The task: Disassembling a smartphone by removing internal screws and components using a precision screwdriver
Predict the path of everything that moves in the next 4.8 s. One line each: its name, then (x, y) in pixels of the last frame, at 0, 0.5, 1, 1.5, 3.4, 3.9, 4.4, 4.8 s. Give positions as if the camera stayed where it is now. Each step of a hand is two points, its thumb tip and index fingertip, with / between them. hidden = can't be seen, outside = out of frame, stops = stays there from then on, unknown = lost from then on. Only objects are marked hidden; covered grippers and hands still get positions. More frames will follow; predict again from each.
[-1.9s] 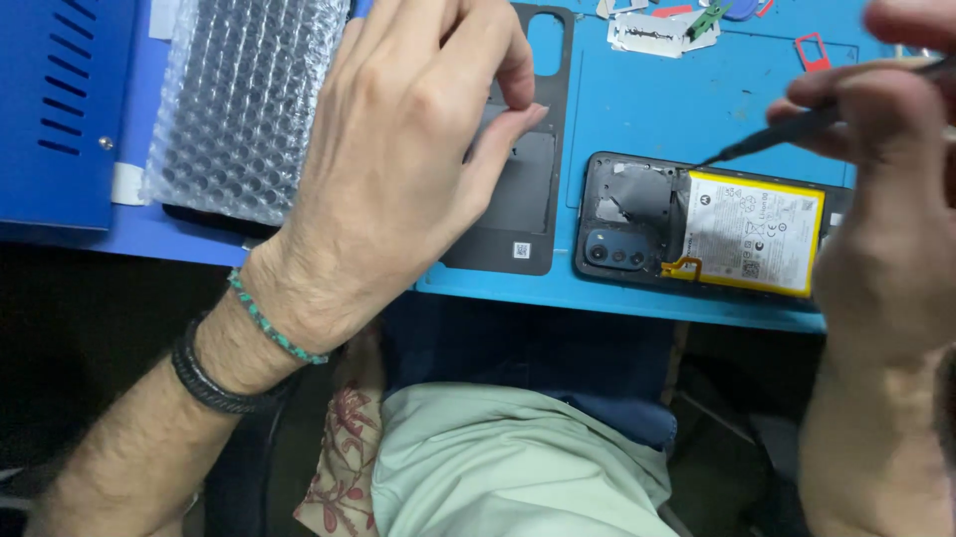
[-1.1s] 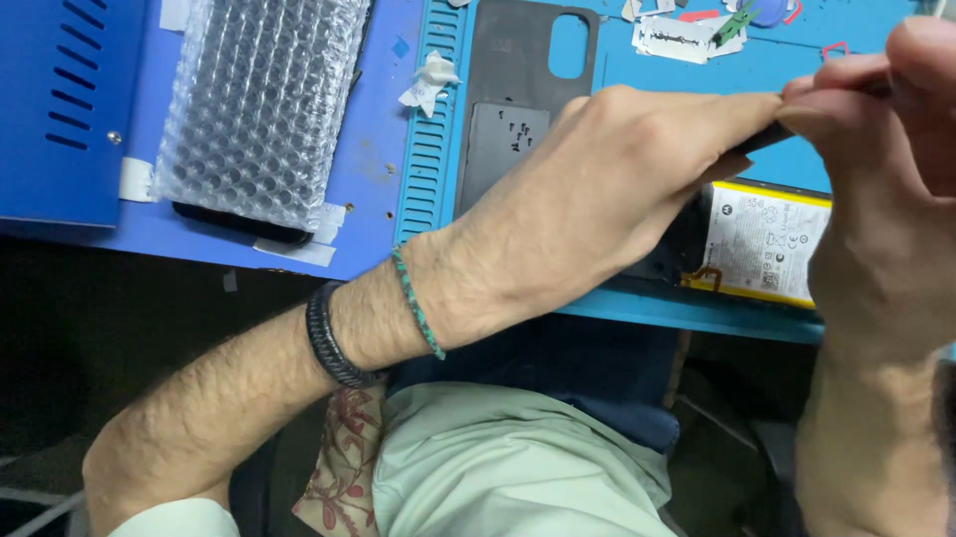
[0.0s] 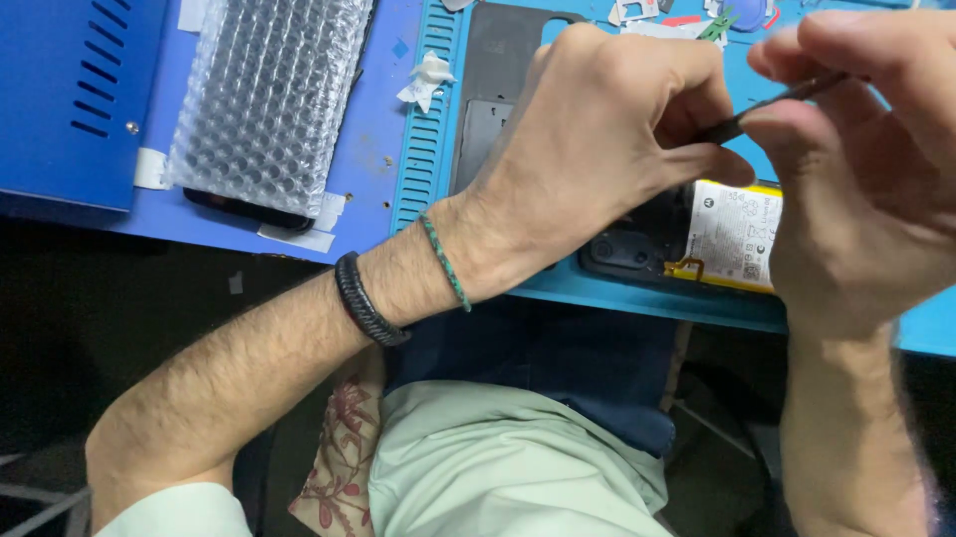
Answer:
slim black precision screwdriver: (754, 115) (754, 124) (765, 109) (754, 129) (894, 232) stops
brown-handled screwdriver with gold collar: hidden hidden hidden hidden hidden hidden (860, 129) (819, 140)
left hand: (751, 174)/(702, 137) (745, 195)/(695, 128) (654, 165)/(652, 155) (666, 144)/(648, 148) (681, 231)/(686, 226) (669, 225)/(671, 217) (597, 169)/(620, 149) (599, 171)/(604, 126)
right hand: (787, 72)/(813, 31) (759, 80)/(843, 12) (834, 85)/outside (765, 76)/(843, 36) unknown

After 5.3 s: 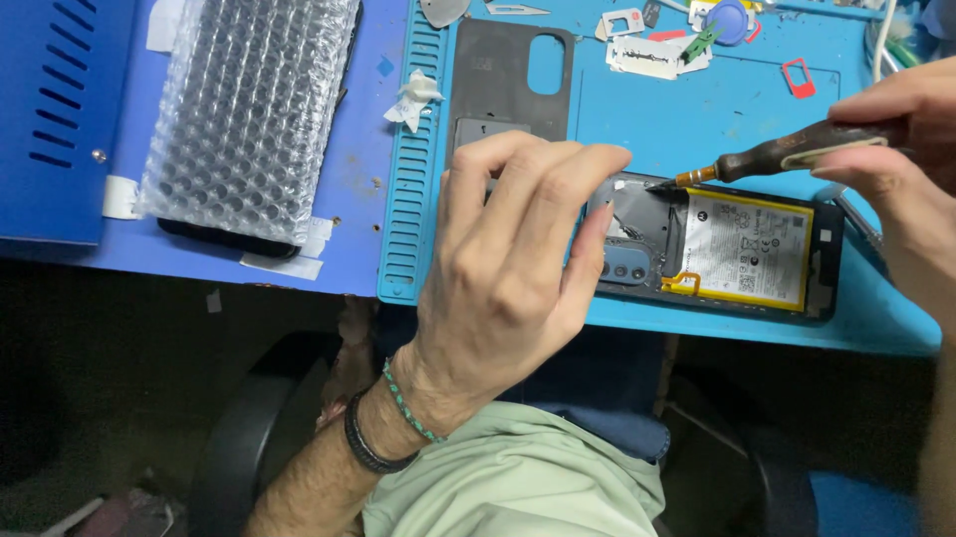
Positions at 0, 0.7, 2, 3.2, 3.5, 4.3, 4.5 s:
slim black precision screwdriver: (865, 228) (865, 228) (829, 176) (705, 166) (694, 173) (693, 164) (709, 153)
brown-handled screwdriver with gold collar: (792, 152) (795, 163) (802, 124) stops
left hand: (598, 190)/(615, 155) (612, 193)/(594, 224) (549, 122)/(570, 110) (737, 196)/(678, 153) (703, 206)/(716, 132) (661, 220)/(667, 125) (604, 207)/(620, 153)
right hand: (824, 142)/(837, 119) (860, 165)/(852, 115) (845, 125)/(801, 87) (752, 132)/(790, 101) (704, 129)/(788, 102) (720, 114)/(767, 65) (747, 140)/(761, 69)

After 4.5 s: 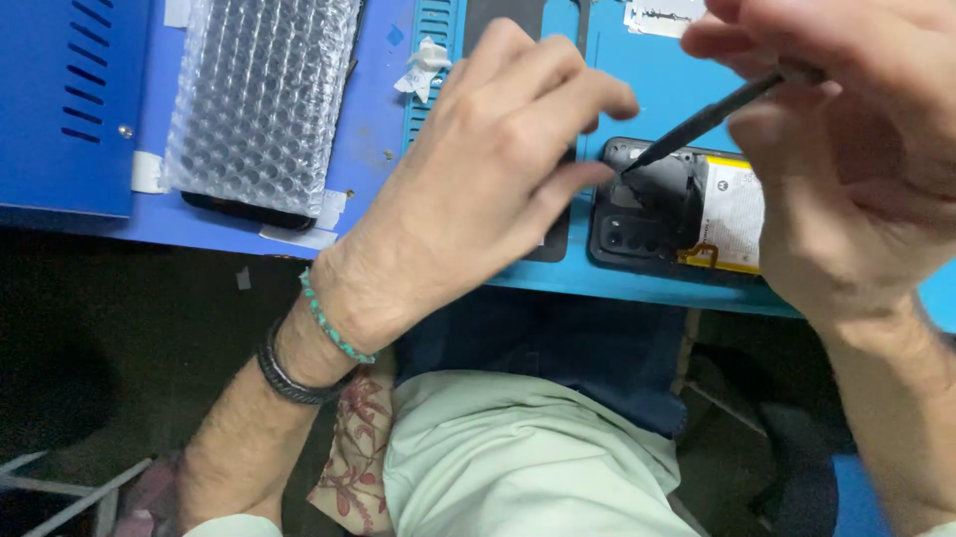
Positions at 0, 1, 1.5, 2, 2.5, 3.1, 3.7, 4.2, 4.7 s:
slim black precision screwdriver: (714, 115) (702, 129) (926, 114) (887, 159) (885, 148) (735, 86) (704, 99) (669, 114) (668, 92)
left hand: (606, 176)/(620, 117) (591, 149)/(601, 169) (593, 132)/(602, 175) (502, 89)/(539, 103) (455, 68)/(488, 31) (558, 121)/(561, 104) (559, 111)/(574, 108) (654, 131)/(667, 96) (661, 147)/(696, 52)
right hand: (752, 99)/(768, 20) (734, 74)/(776, 2) (939, 128)/(943, 70) (900, 106)/(883, 56) (889, 161)/(881, 120) (761, 47)/(749, 40) (701, 99)/(748, 17) (692, 69)/(730, 42) (748, 30)/outside

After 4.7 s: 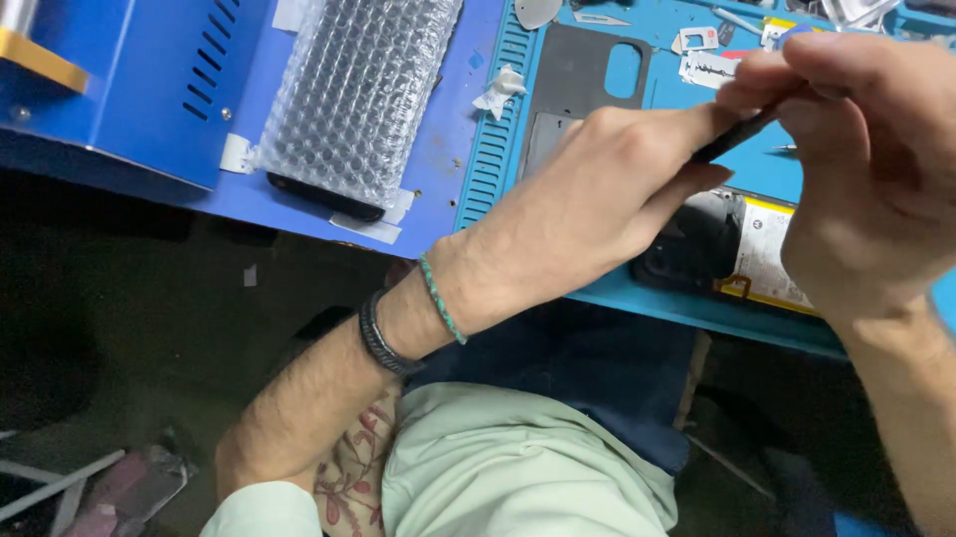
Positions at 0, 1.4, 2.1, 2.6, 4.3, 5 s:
slim black precision screwdriver: (738, 133) (748, 135) (765, 112) (764, 121) (852, 235) (768, 223)
left hand: (725, 179)/(768, 102) (644, 151)/(648, 168) (635, 133)/(638, 171) (652, 140)/(645, 167) (604, 215)/(607, 226) (605, 216)/(616, 222)
right hand: (812, 89)/(807, 55) (766, 89)/(805, 47) (832, 75)/(857, 12) (792, 74)/(873, 24) (918, 222)/(878, 194) (768, 206)/(765, 181)

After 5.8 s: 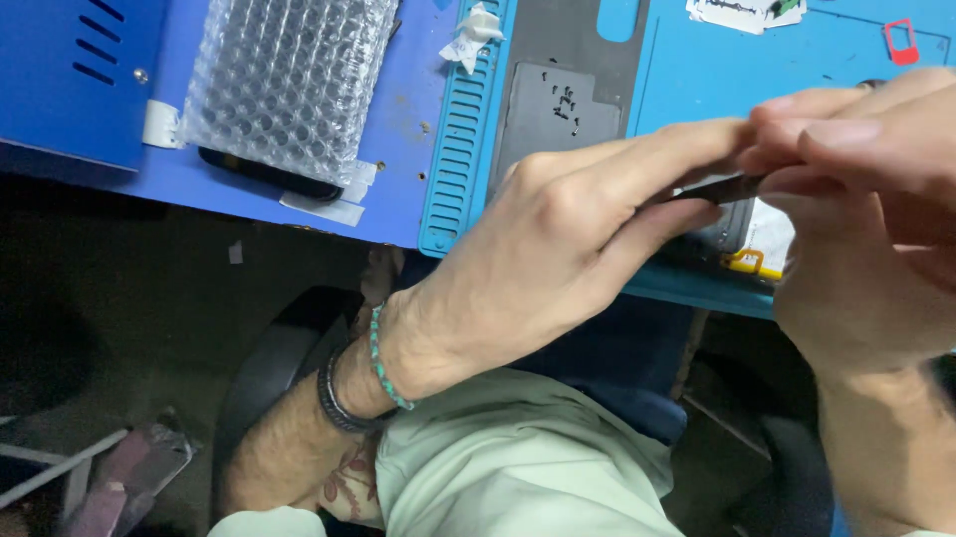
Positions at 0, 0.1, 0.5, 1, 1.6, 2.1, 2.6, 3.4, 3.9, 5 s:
slim black precision screwdriver: (742, 188) (748, 184) (756, 175) (752, 179) (758, 183) (765, 181) (845, 173) (786, 194) (776, 208) (763, 204)
left hand: (705, 212)/(742, 131) (706, 217)/(736, 158) (712, 207)/(727, 167) (742, 215)/(747, 177) (654, 187)/(691, 72) (615, 168)/(625, 188) (628, 150)/(632, 194) (728, 217)/(802, 161) (746, 233)/(806, 179) (734, 215)/(800, 175)
right hand: (811, 162)/(822, 150) (840, 177)/(821, 139) (849, 149)/(850, 111) (858, 181)/(831, 107) (832, 163)/(894, 77) (812, 193)/(861, 103) outside/(913, 111) (847, 215)/(872, 149) (862, 171)/(859, 159) (821, 173)/(839, 161)

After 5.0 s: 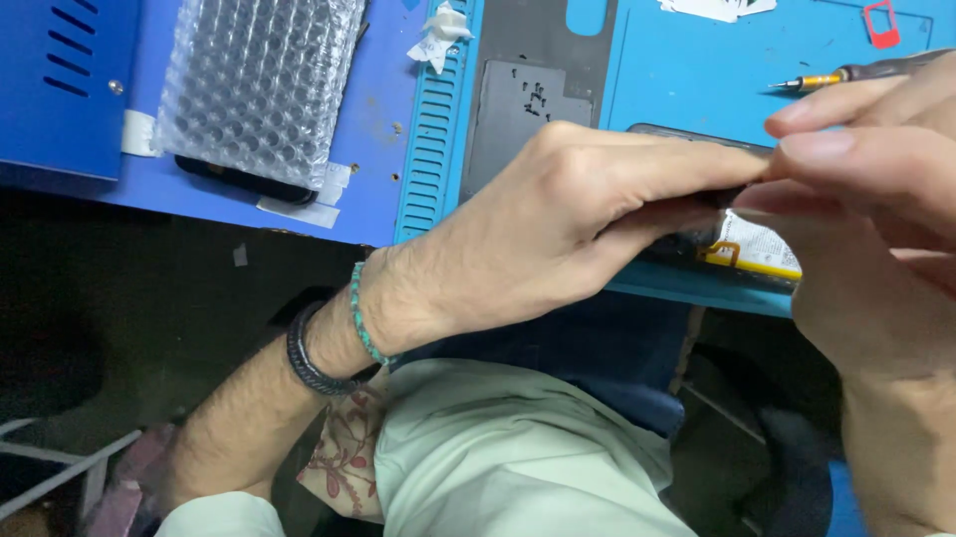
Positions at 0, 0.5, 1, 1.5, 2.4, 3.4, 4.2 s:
slim black precision screwdriver: (729, 197) (754, 182) (755, 191) (768, 170) (765, 178) (848, 220) (853, 236)
left hand: (700, 209)/(758, 168) (755, 248)/(727, 188) (715, 220)/(755, 178) (584, 128)/(661, 121) (635, 194)/(614, 181) (662, 184)/(649, 182) (651, 186)/(641, 167)
right hand: (788, 164)/(803, 152) (826, 143)/(835, 121) (831, 170)/(818, 126) (857, 171)/(839, 76) (845, 162)/(861, 101) (928, 214)/(866, 169) (935, 207)/(854, 187)

